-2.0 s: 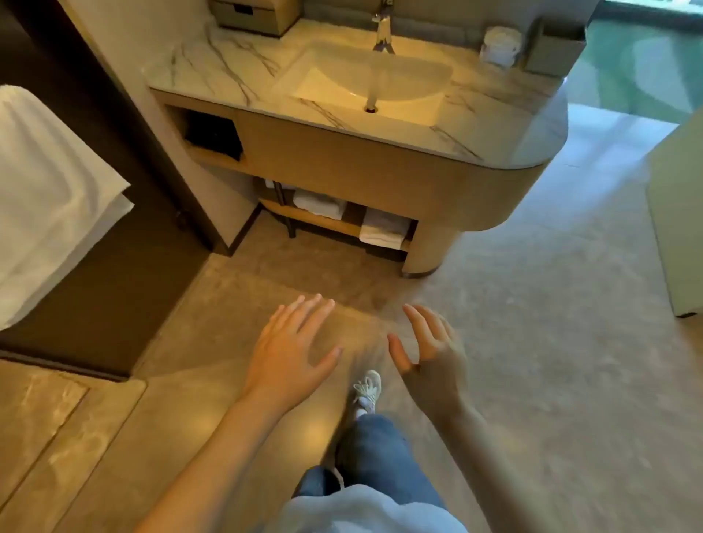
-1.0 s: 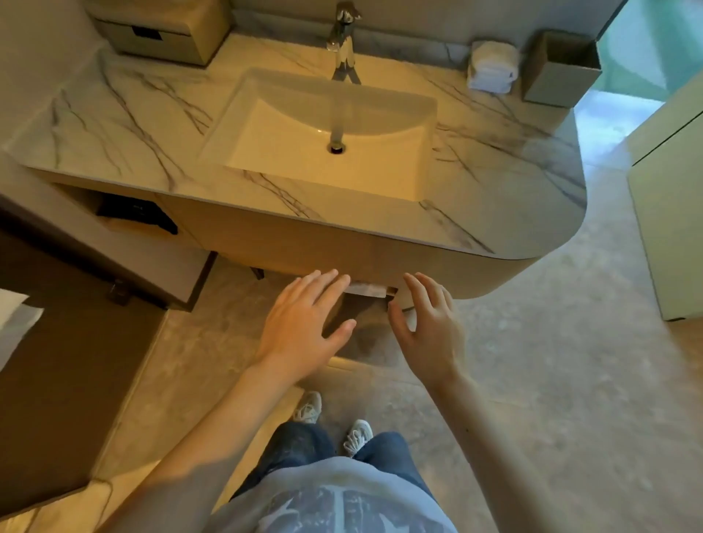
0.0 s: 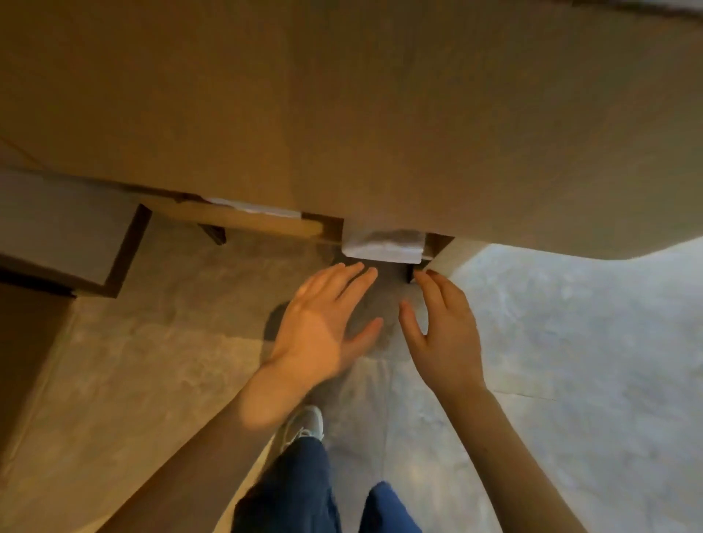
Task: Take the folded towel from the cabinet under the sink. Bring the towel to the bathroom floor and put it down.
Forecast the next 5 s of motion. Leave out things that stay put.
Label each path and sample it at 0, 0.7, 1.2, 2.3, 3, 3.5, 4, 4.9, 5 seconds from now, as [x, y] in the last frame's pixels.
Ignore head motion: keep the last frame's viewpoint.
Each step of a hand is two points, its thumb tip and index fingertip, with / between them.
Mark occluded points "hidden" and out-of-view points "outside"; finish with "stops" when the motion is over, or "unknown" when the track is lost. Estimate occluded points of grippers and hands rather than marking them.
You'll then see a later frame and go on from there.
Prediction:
white towel: [383, 241] [383, 241] [382, 223] [377, 294] [380, 329] hidden hidden hidden hidden
left hand: [378, 317]/[368, 272] [358, 299]/[355, 268] [361, 233]/[359, 218] [361, 300]/[352, 264] [357, 343]/[354, 291] unknown
right hand: [405, 299]/[417, 273] [395, 294]/[404, 276] [407, 232]/[406, 223] [390, 305]/[413, 272] [395, 349]/[409, 306] unknown

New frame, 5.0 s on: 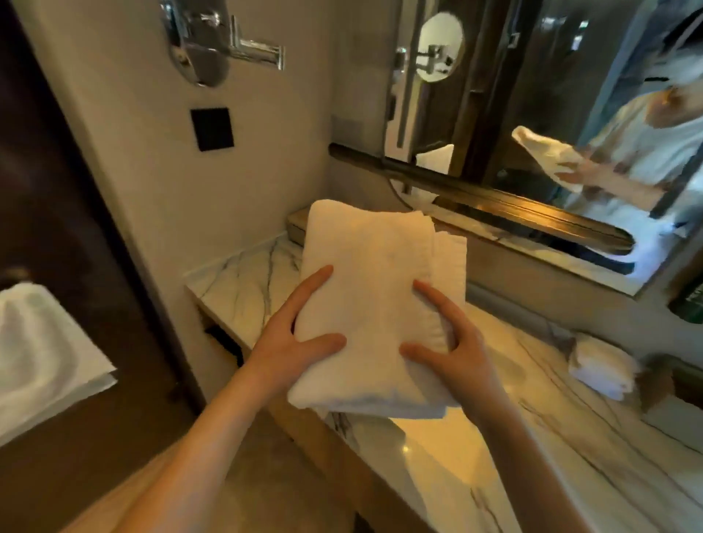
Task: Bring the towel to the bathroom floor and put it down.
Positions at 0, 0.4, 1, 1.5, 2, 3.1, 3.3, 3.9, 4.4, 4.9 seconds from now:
white towel: [377, 309] [215, 412] hidden hidden hidden outside outside outside outside outside
left hand: [351, 332]/[330, 264] [184, 473]/[105, 406] unknown
right hand: [402, 344]/[416, 283] [265, 426]/[251, 355] unknown

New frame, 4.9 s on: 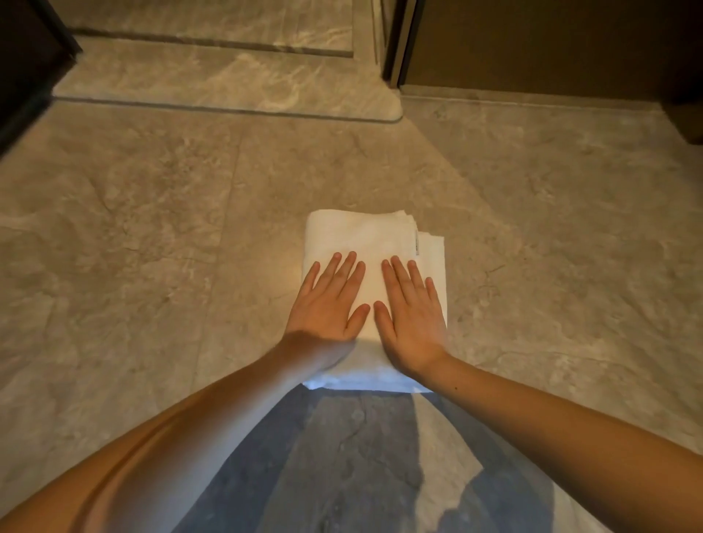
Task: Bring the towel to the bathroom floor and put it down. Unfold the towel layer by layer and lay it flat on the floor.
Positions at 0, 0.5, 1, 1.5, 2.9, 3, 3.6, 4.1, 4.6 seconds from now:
white towel: [373, 297] [373, 297] [372, 299] [372, 306] [305, 312] [297, 309] [295, 298] stops
left hand: [364, 301]/[359, 262] [397, 361]/[392, 299] [405, 357]/[409, 316] [387, 324]/[395, 301] [218, 311]/[198, 274] [199, 333]/[173, 304] [312, 309]/[312, 266] [310, 303]/[313, 265] [302, 291]/[305, 254]
right hand: [380, 301]/[386, 263] [433, 310]/[432, 271] [456, 350]/[473, 310] [451, 349]/[468, 309] [385, 360]/[406, 306] [383, 357]/[404, 303] [331, 304]/[339, 260] [346, 299]/[345, 262] [351, 284]/[350, 250]

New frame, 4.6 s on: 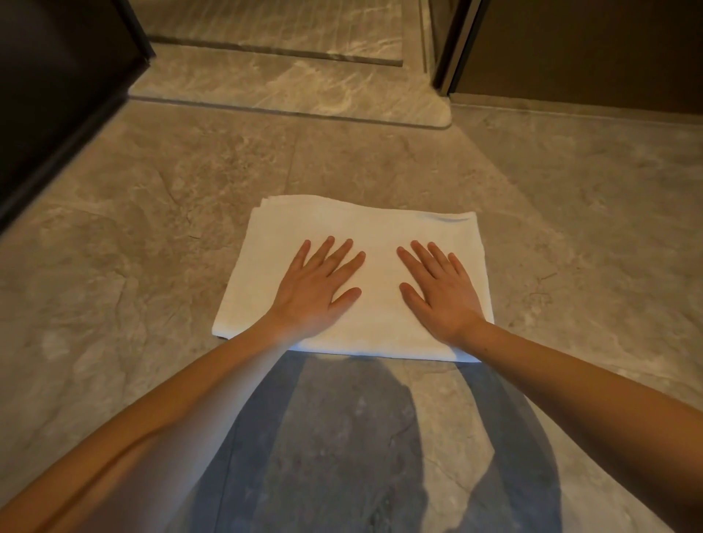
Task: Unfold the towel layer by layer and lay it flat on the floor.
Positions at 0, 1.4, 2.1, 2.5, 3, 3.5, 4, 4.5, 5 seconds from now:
white towel: [360, 280] [360, 280] [359, 279] [359, 279] [360, 280] [357, 267] [360, 271] [365, 282] [353, 292]
left hand: [356, 285]/[359, 250] [326, 295]/[323, 257] [341, 284]/[343, 249] [341, 284]/[343, 251] [341, 284]/[342, 251] [339, 271]/[341, 238] [351, 254]/[347, 209] [364, 235]/[348, 240] [353, 264]/[335, 270]
right hand: [404, 282]/[403, 249] [408, 292]/[404, 260] [450, 224]/[458, 196] [460, 220]/[448, 195] [456, 223]/[435, 219] [456, 217]/[438, 211] [450, 213]/[440, 203] [458, 232]/[444, 224] [415, 260]/[411, 248]

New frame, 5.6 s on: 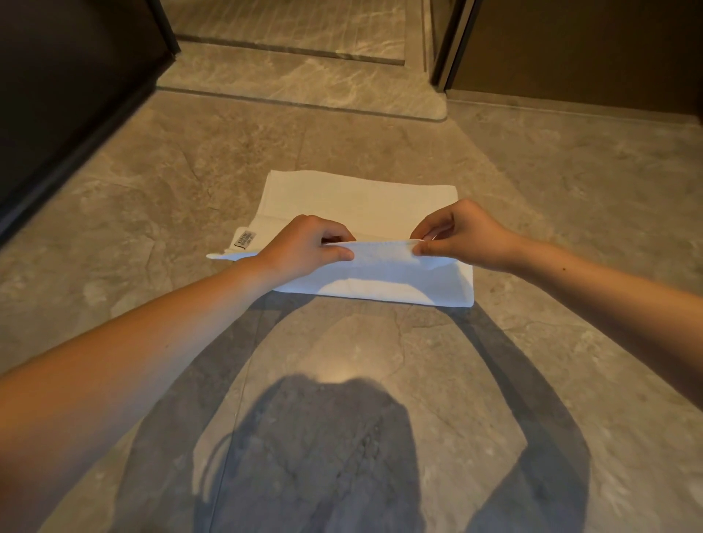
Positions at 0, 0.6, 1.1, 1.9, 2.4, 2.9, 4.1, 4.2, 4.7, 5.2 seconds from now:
white towel: [354, 253] [352, 253] [356, 276] [351, 279] [353, 236] [354, 225] [266, 229] [260, 225] [237, 214] [239, 214]
left hand: [351, 253]/[352, 251] [351, 277]/[354, 277] [353, 355]/[350, 353] [356, 273]/[349, 231] [355, 219]/[351, 185] [352, 199]/[349, 170] [222, 225]/[227, 197] [217, 222]/[221, 194] [196, 205]/[203, 179] [137, 218]/[121, 192]
right hand: [415, 250]/[413, 243] [418, 289]/[412, 278] [422, 370]/[410, 365] [377, 266]/[378, 240] [374, 214]/[375, 193] [372, 205]/[376, 180] [252, 225]/[262, 198] [247, 222]/[255, 195] [225, 208]/[237, 182] [226, 208]/[236, 182]

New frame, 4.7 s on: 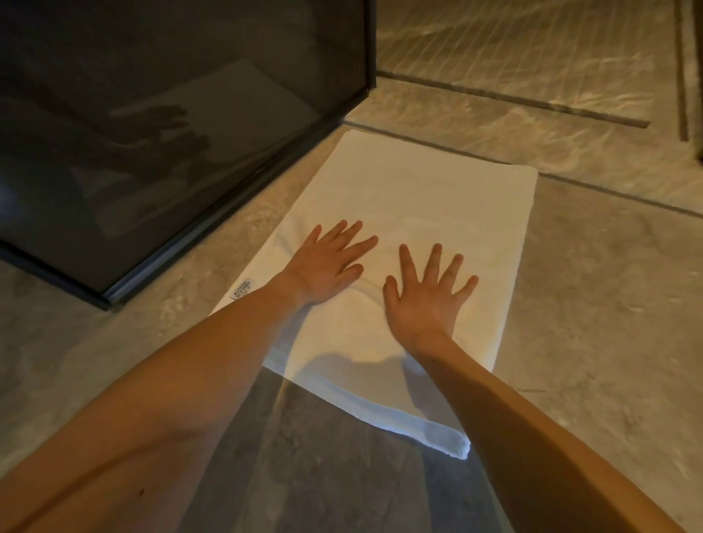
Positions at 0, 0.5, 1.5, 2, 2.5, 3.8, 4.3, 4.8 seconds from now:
white towel: [393, 277] [395, 278] [395, 278] [395, 278] [398, 278] [396, 283] [395, 282] [421, 282]
left hand: [359, 263]/[372, 235] [298, 266]/[291, 234] [304, 252]/[298, 231] [301, 253]/[297, 232] [294, 252]/[296, 231] [263, 284]/[281, 255] [332, 316]/[366, 258] [484, 348]/[538, 282]
right hand: [392, 278]/[409, 247] [392, 279]/[409, 247] [393, 279]/[408, 248] [360, 233]/[365, 208] [309, 215]/[319, 217] [337, 232]/[352, 194] [420, 209]/[408, 141] [581, 216]/[543, 124]

